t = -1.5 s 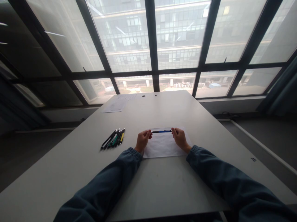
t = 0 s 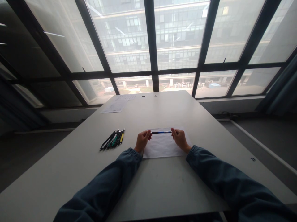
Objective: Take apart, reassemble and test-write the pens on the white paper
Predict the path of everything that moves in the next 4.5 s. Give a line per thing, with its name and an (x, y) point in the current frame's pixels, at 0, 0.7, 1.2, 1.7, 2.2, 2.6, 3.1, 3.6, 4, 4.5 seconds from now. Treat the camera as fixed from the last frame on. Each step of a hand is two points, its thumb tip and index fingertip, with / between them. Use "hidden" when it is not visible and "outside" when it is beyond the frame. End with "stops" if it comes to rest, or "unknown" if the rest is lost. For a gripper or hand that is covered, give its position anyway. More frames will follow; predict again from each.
right hand: (172, 128)/(173, 137) (172, 128)/(173, 137) (173, 128)/(173, 135) (171, 128)/(171, 131) (171, 129)/(170, 132) (169, 130)/(169, 132) (170, 130)/(169, 133) (170, 130)/(169, 134) (169, 132)/(168, 133) (168, 133)/(167, 133)

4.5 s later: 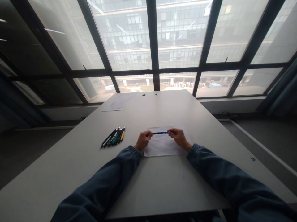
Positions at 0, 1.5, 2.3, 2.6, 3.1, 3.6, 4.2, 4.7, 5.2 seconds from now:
left hand: (153, 133)/(152, 138) (155, 133)/(155, 130) (153, 131)/(154, 133) (155, 133)/(154, 129) (154, 132)/(155, 132) (154, 132)/(154, 134) (153, 132)/(152, 138) (154, 132)/(154, 131) (155, 133)/(154, 133)

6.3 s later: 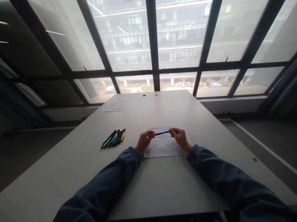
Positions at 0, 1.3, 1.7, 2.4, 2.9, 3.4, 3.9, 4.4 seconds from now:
blue pen barrel with black grip: (163, 133) (165, 131) (167, 130) (174, 125) (167, 132) stops
thin ink refill: hidden hidden (157, 132) (155, 128) (160, 133) (162, 135) (164, 137) (165, 139)
small pen tip cone: hidden (155, 134) (152, 133) (148, 130) (155, 134) (155, 135) hidden hidden
left hand: (156, 134)/(155, 135) (156, 134)/(156, 135) (154, 132)/(154, 133) (150, 130)/(151, 130) (156, 134)/(156, 135) (156, 135)/(157, 135) (159, 137)/(159, 137) (160, 139)/(160, 139)
right hand: (171, 129)/(169, 132) (173, 128)/(171, 129) (175, 127)/(173, 128) (182, 125)/(179, 125) (173, 130)/(172, 130) (173, 133)/(172, 133) (164, 138)/(163, 136) (163, 140)/(161, 140)

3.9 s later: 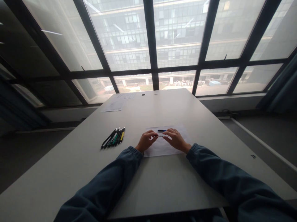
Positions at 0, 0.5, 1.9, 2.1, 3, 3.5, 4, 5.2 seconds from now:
left hand: (158, 137)/(159, 137) (159, 139)/(160, 138) (153, 137)/(156, 129) (153, 138)/(156, 130) (156, 135)/(156, 136) (157, 138)/(157, 138) (150, 130)/(153, 129) (155, 135)/(156, 134)
right hand: (164, 137)/(162, 135) (163, 139)/(161, 139) (165, 137)/(164, 139) (165, 136)/(164, 139) (166, 134)/(166, 136) (167, 137)/(167, 140) (172, 128)/(169, 130) (171, 129)/(169, 132)

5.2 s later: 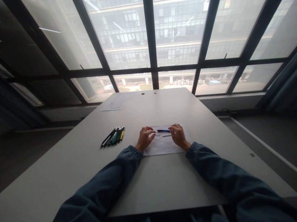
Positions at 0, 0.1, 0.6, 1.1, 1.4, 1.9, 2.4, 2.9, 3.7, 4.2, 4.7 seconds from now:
right hand: (170, 128)/(169, 131) (170, 128)/(169, 131) (168, 134)/(167, 134) (168, 135)/(168, 136) (168, 135)/(168, 137) (168, 134)/(167, 135) (166, 135)/(166, 136) (165, 137)/(163, 137) (165, 136)/(164, 139) (166, 134)/(166, 136) (166, 134)/(166, 136)

